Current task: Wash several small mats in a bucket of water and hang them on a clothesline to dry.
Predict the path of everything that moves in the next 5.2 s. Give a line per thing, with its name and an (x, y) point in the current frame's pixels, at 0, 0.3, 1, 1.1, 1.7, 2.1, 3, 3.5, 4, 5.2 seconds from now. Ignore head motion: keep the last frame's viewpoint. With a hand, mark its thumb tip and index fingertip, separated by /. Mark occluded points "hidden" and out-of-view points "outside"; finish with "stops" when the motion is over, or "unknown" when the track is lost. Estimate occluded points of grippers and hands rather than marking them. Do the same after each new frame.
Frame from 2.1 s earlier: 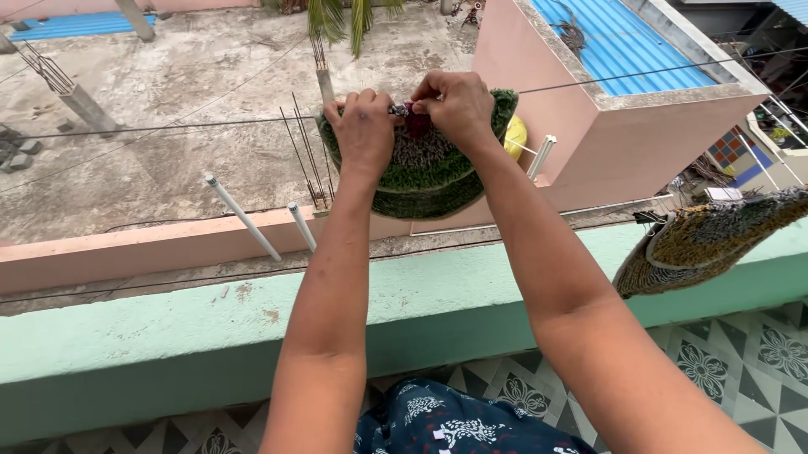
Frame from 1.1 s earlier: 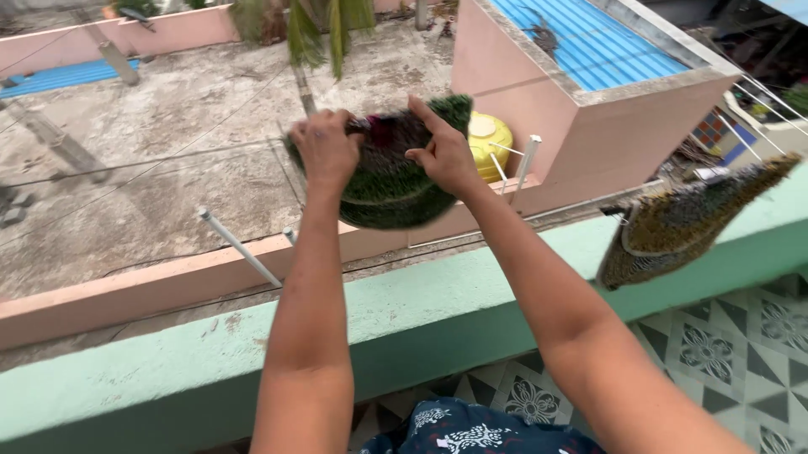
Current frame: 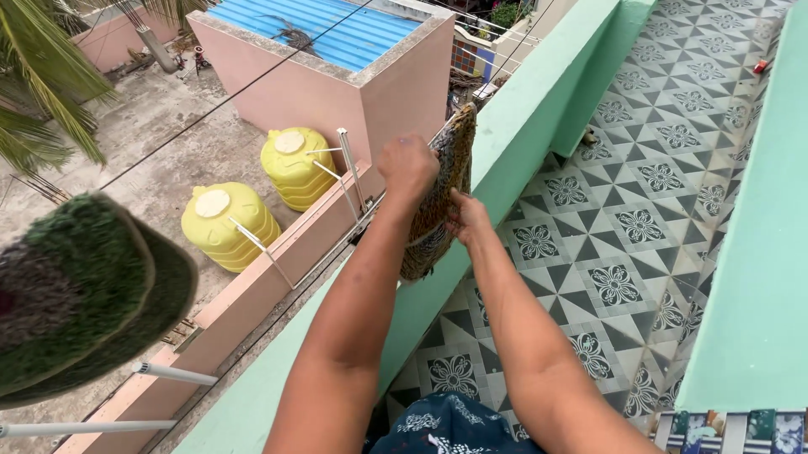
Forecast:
mustard and grey shaggy oval mat: (442, 195) (435, 198) (428, 150) (417, 142) (342, 95) (353, 57) outside (379, 97) (369, 100) (314, 60)
black binder clip: hidden hidden (357, 92) (314, 82) (260, 163) (255, 122) outside (278, 57) (308, 104) (208, 42)
left hand: (439, 151)/(418, 152) (427, 148)/(410, 154) (352, 87)/(345, 110) (304, 67)/(284, 84) (239, 149)/(265, 165) (388, 146)/(377, 152) (276, 7)/(264, 9) (271, 116)/(261, 127) (308, 96)/(304, 105) (184, 40)/(201, 57)
right hand: (452, 187)/(453, 193) (449, 175)/(455, 181) (458, 50)/(445, 45) (442, 24)/(440, 33) outside outside outside (455, 27)/(438, 27) (440, 40)/(417, 54) outside

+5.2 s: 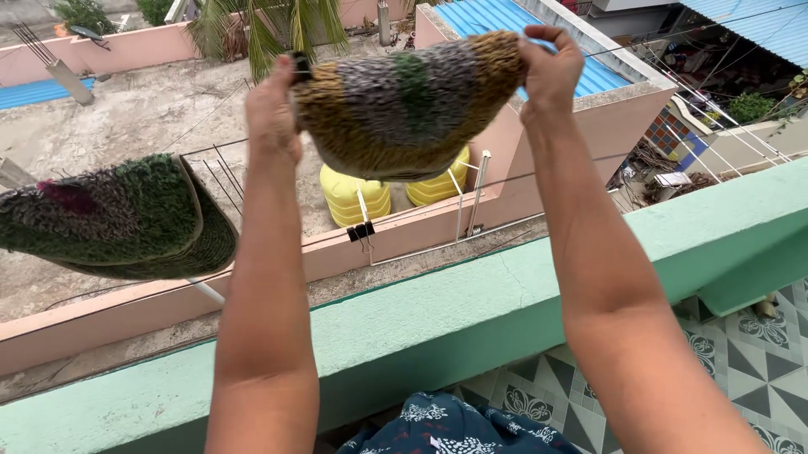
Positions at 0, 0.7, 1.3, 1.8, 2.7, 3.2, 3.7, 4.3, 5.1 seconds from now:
mustard and grey shaggy oval mat: (407, 107) (426, 147) (405, 148) (394, 160) (425, 163) (427, 182) (418, 164) (418, 164) hidden
black binder clip: (300, 66) (343, 139) hidden hidden (401, 121) hidden hidden hidden hidden
left hand: (277, 59)/(292, 75) (364, 137)/(357, 138) (343, 153)/(340, 161) (329, 146)/(319, 151) (390, 113)/(382, 121) (402, 129)/(398, 135) (392, 129)/(373, 84) (224, 192)/(247, 180) outside
right hand: (518, 40)/(528, 34) (506, 119)/(520, 108) (491, 112)/(491, 110) (475, 127)/(469, 111) (482, 120)/(484, 124) (486, 126)/(487, 131) (495, 129)/(505, 116) (226, 370)/(212, 366) outside

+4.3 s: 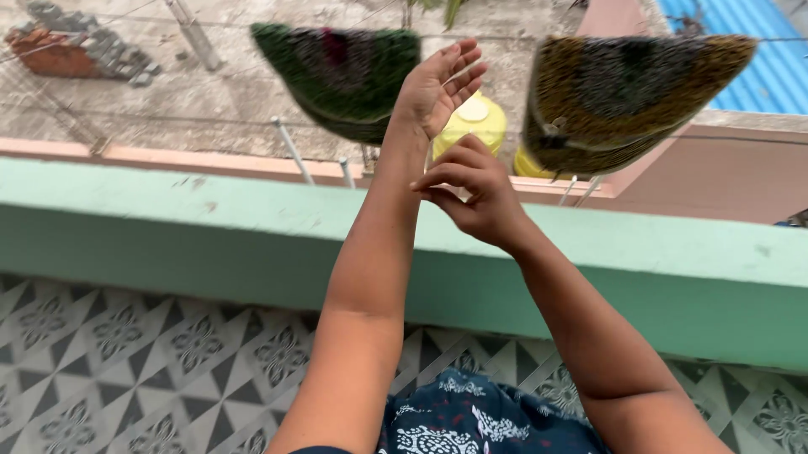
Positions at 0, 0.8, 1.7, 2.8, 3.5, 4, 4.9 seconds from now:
left hand: (449, 51)/(465, 49) (104, 409)/(32, 360) outside unknown
right hand: (432, 185)/(429, 174) (149, 363)/(61, 339) outside unknown

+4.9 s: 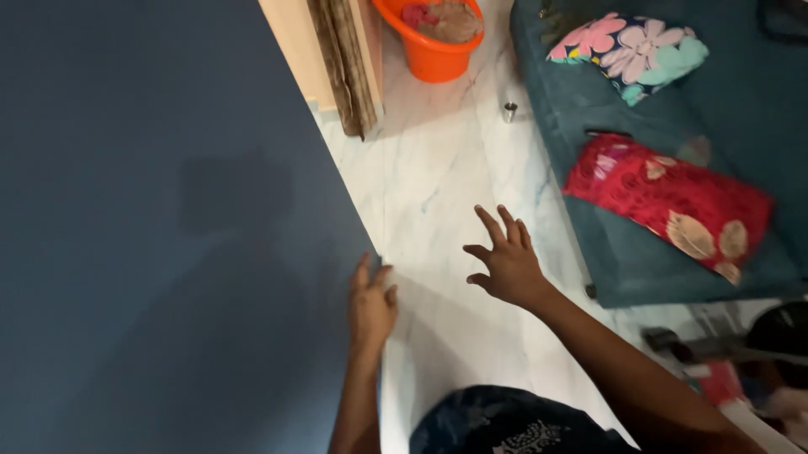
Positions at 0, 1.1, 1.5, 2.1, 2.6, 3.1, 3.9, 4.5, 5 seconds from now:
left hand: (388, 284)/(382, 263) (281, 62)/(252, 72) (267, 69)/(232, 62) (183, 68)/(150, 66) (85, 69)/(80, 75) (13, 62)/(4, 68) outside outside outside
right hand: (471, 283)/(465, 245) (340, 30)/(330, 14) (296, 41)/(290, 35) (202, 26)/(198, 26) (78, 3)/(75, 7) (38, 40)/(40, 37) outside outside outside

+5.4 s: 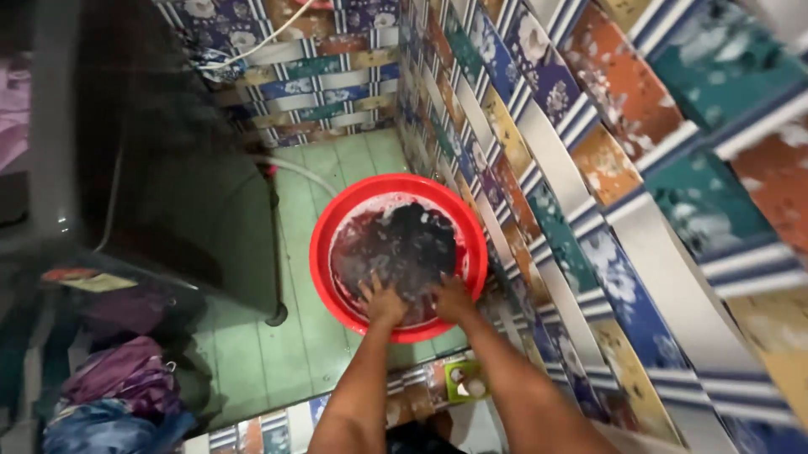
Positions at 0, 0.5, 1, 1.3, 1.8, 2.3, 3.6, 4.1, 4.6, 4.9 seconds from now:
red patterned mat: (401, 250) (398, 251) (389, 261) (404, 260) (424, 221) (411, 266) (396, 176) (399, 228) (395, 249) (411, 233)
left hand: (412, 302)/(399, 277) (390, 311)/(390, 284) (386, 290)/(382, 289) (397, 231)/(389, 228) (421, 173)/(421, 154) (391, 270)/(402, 235) (367, 150)/(359, 148) (386, 230)/(383, 215) (401, 265)/(399, 263) (391, 231)/(392, 234)
right hand: (429, 302)/(426, 286) (442, 306)/(421, 279) (405, 333)/(395, 286) (416, 246)/(404, 238) (441, 181)/(434, 171) (422, 273)/(427, 276) (437, 141)/(433, 135) (407, 230)/(414, 220) (420, 263)/(417, 257) (429, 233)/(426, 229)

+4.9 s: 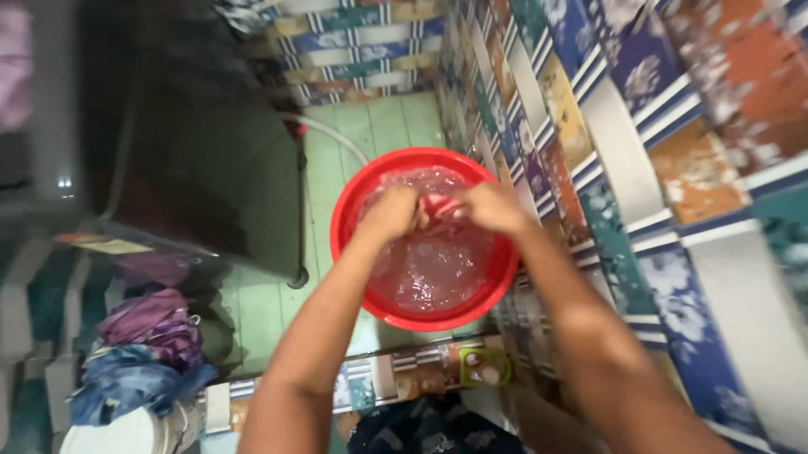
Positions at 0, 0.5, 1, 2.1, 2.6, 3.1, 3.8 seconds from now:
red patterned mat: (438, 212) (470, 203) (439, 260) (443, 208) (447, 216) (443, 219) (428, 222)
left hand: (416, 209)/(417, 211) (445, 172)/(423, 151) (435, 244)/(431, 244) (381, 240)/(384, 232) (447, 168)/(440, 186) (437, 184)/(430, 190) (473, 240)/(488, 222)
right hand: (457, 214)/(454, 209) (503, 154)/(486, 139) (435, 273)/(439, 222) (425, 196)/(420, 185) (463, 182)/(448, 186) (454, 191)/(445, 200) (429, 190)/(442, 195)

